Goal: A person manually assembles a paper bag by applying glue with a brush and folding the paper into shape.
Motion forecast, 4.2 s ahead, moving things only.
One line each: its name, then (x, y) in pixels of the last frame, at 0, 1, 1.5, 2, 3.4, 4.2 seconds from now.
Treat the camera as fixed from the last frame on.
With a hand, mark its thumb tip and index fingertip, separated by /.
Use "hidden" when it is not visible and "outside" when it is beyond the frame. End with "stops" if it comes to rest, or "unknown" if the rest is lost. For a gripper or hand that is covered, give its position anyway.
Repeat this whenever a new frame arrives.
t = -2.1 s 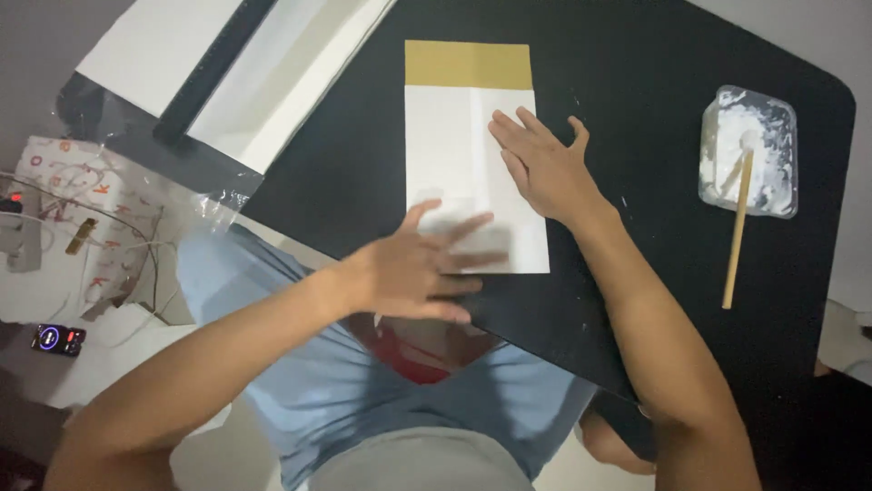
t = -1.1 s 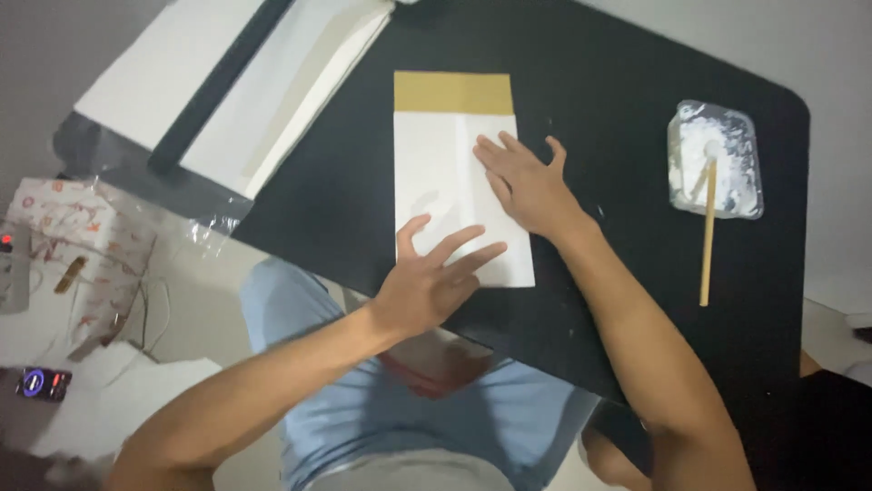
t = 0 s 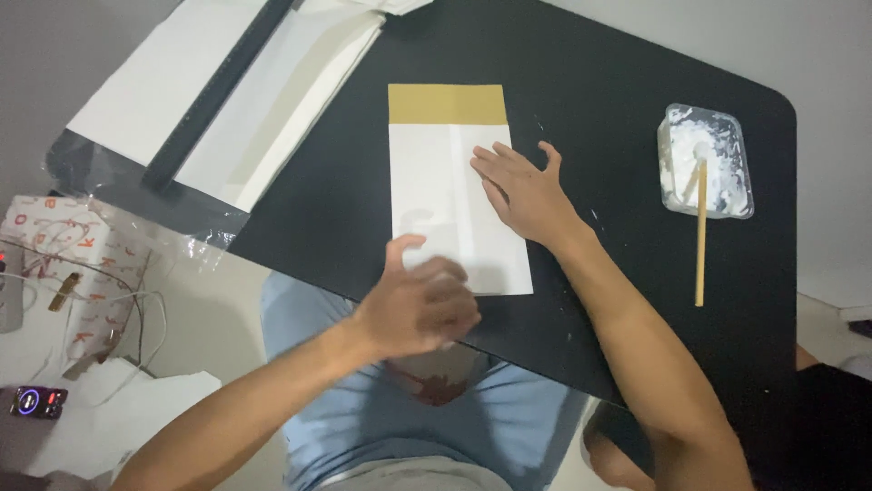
left hand: (467, 300)/(465, 300) (456, 208)/(445, 148) (454, 205)/(447, 170) (449, 187)/(457, 179) (444, 188)/(456, 179) (447, 240)/(440, 218)
right hand: (487, 181)/(472, 162) (490, 222)/(466, 201) (460, 174)/(471, 131) (461, 292)/(492, 198) (432, 305)/(477, 258) (456, 273)/(477, 242)

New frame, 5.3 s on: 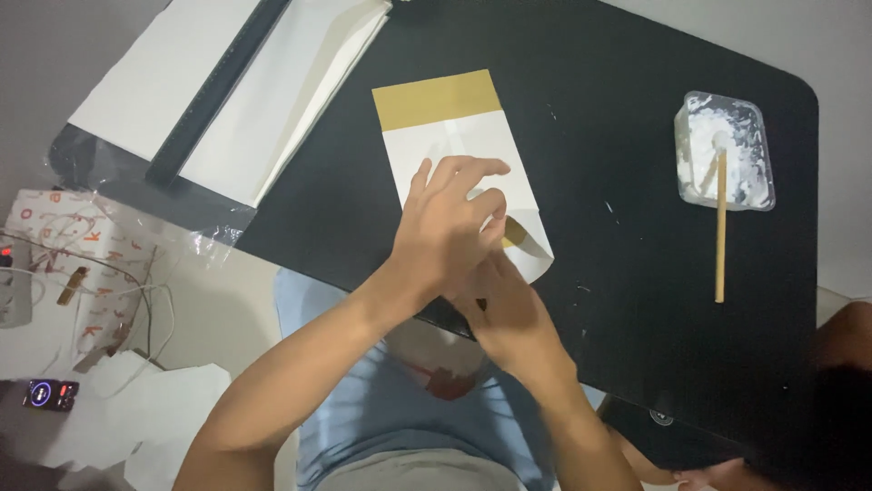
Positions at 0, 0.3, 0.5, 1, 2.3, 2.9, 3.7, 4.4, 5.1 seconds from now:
left hand: (496, 218)/(495, 215) (490, 221)/(498, 216) (497, 224)/(493, 220) (418, 233)/(436, 204) (417, 212)/(433, 193) (420, 220)/(426, 203) (413, 205)/(416, 197) (422, 212)/(418, 205) (472, 165)/(455, 127)
right hand: (450, 283)/(467, 251) (424, 294)/(445, 247) (426, 290)/(441, 247) (423, 272)/(442, 256) (525, 220)/(518, 182) (492, 220)/(495, 199) (496, 206)/(501, 202) (490, 215)/(495, 204) (499, 197)/(505, 173)

